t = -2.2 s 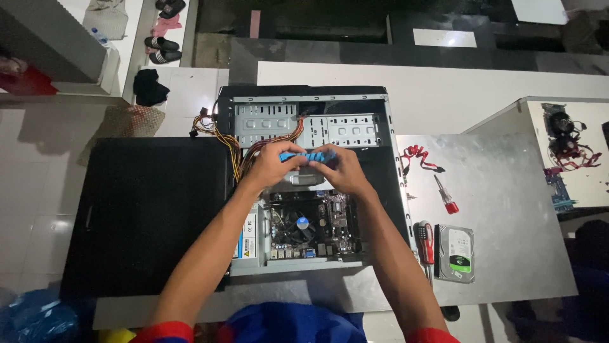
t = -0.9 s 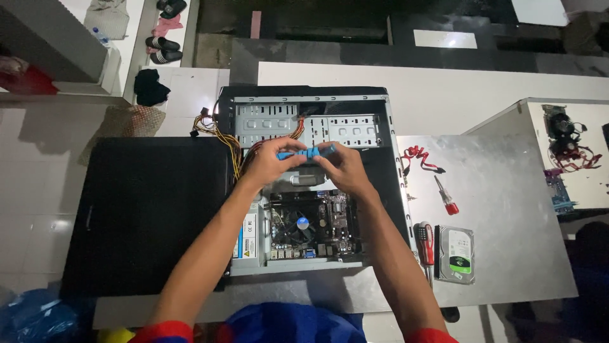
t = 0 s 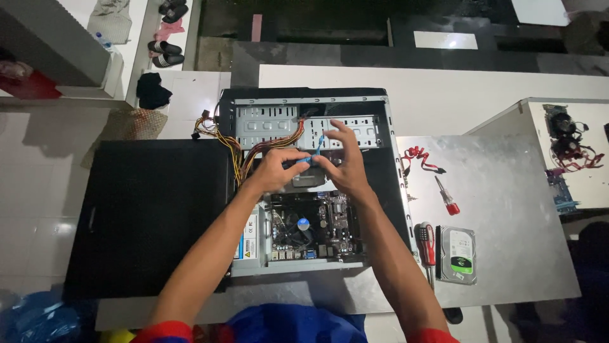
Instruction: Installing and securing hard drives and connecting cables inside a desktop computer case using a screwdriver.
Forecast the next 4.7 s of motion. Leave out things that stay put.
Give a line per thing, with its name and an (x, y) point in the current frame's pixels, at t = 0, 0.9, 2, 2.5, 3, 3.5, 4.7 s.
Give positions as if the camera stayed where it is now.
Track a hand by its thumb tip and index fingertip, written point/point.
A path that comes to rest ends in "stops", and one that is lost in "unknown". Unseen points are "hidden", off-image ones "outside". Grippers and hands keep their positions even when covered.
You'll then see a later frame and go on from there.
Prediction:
blue coiled SATA cable: (313, 157) (307, 162) (318, 168) (314, 165) (318, 163) (358, 159) (346, 163)
left hand: (308, 163)/(310, 155) (311, 168)/(312, 154) (315, 171)/(317, 161) (311, 170)/(309, 160) (315, 171)/(313, 162) (314, 173)/(313, 166) (328, 170)/(329, 160)
right hand: (312, 155)/(325, 132) (314, 162)/(316, 166) (319, 160)/(330, 180) (316, 153)/(327, 176) (325, 151)/(323, 149) (356, 134)/(357, 131) (341, 152)/(348, 144)

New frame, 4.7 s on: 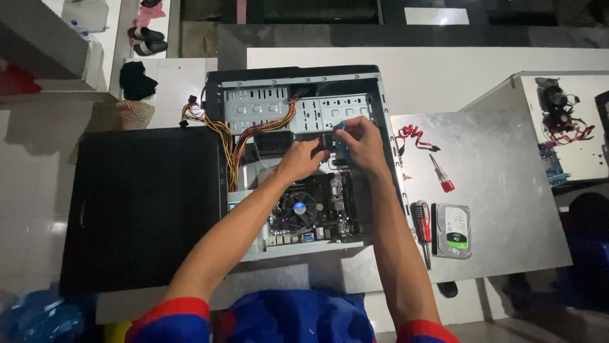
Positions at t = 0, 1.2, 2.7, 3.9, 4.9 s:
blue coiled SATA cable: (340, 143) (340, 182) (328, 186) stops
left hand: (322, 151)/(322, 141) (330, 150)/(319, 143) (331, 148)/(319, 143) (328, 150)/(321, 157) (330, 148)/(318, 149)
right hand: (335, 132)/(341, 124) (343, 164)/(345, 158) (331, 166)/(332, 163) (330, 164)/(332, 160) (335, 159)/(339, 160)

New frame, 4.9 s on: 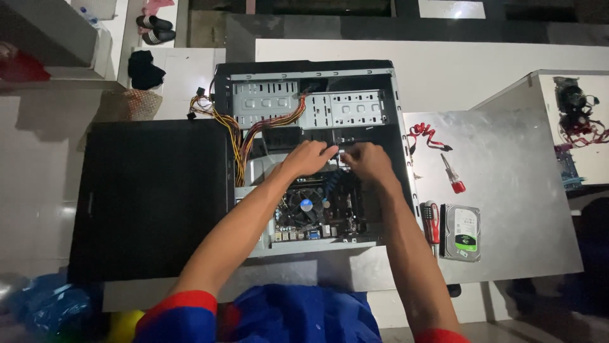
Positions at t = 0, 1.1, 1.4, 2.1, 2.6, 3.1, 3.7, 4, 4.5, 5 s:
blue coiled SATA cable: (332, 183) (339, 183) (335, 177) (333, 173) (338, 169) (340, 171) (347, 169) stops
left hand: (340, 145)/(326, 146) (342, 190)/(335, 182) (335, 183)/(324, 183) (335, 169)/(329, 162) (341, 170)/(334, 166) (339, 172)/(334, 167) (339, 167)/(335, 165) (335, 172)/(331, 166) stops
right hand: (343, 157)/(348, 157) (335, 179)/(345, 181) (351, 172)/(350, 172) (339, 175)/(344, 182) (331, 187)/(340, 179) (335, 187)/(342, 177) (369, 174)/(368, 172) (361, 176)/(360, 171) stops

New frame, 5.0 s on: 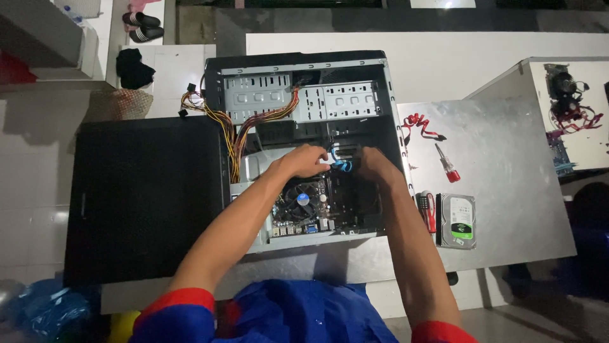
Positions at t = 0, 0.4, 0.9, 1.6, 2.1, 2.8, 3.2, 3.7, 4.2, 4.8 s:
blue coiled SATA cable: (343, 165) (343, 165) (342, 166) (342, 163) (343, 167) (340, 163) (342, 164) (350, 154) (344, 163) (343, 163)
right hand: (356, 167)/(354, 164) (355, 166)/(353, 162) (352, 170)/(351, 164) (354, 163)/(353, 164) (355, 168)/(353, 166) (361, 161)/(361, 165) (359, 156)/(359, 155) (367, 153)/(364, 151) (356, 162)/(351, 162) (355, 163)/(353, 169)

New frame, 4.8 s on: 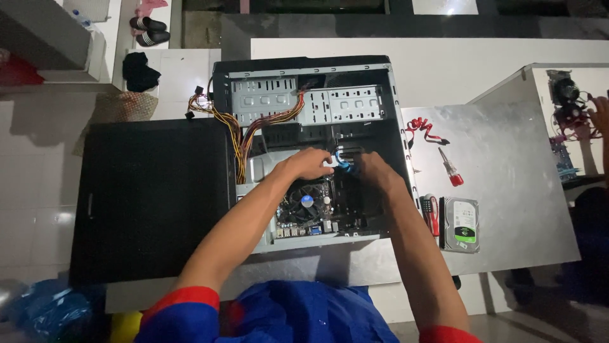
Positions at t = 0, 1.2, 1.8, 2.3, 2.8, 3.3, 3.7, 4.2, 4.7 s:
left hand: (333, 168)/(330, 163) (332, 169)/(329, 164) (330, 171)/(328, 165) (331, 169)/(328, 164) (332, 169)/(328, 164) (330, 168)/(327, 163) (328, 167)/(324, 161) (326, 166)/(321, 160) (324, 161)/(320, 155)
right hand: (358, 166)/(357, 171) (365, 172)/(364, 176) (358, 166)/(357, 173) (357, 167)/(359, 176) (371, 171)/(371, 169) (366, 174)/(368, 174) (367, 169)/(367, 166) (367, 171)/(365, 166) (361, 168)/(356, 172)

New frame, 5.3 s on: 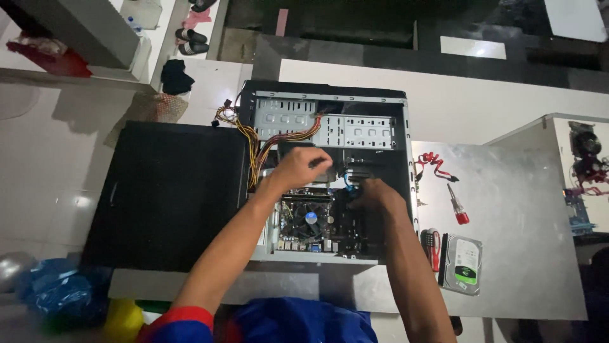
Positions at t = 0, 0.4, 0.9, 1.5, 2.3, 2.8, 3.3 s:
multicolored power cable bundle with black connector: (290, 137) (293, 138) (296, 139) (302, 159) (300, 156) (295, 162) (293, 164)
left hand: (331, 162)/(331, 162) (315, 142)/(313, 123) (318, 135)/(317, 132) (325, 159)/(329, 157) (314, 164)/(312, 157) (308, 164)/(306, 163) (305, 165)/(303, 166)
right hand: (347, 207)/(360, 194) (350, 194)/(361, 189) (354, 182)/(361, 178) (363, 146)/(353, 149) (329, 188)/(332, 180) (324, 188)/(322, 187) (320, 191)/(318, 189)

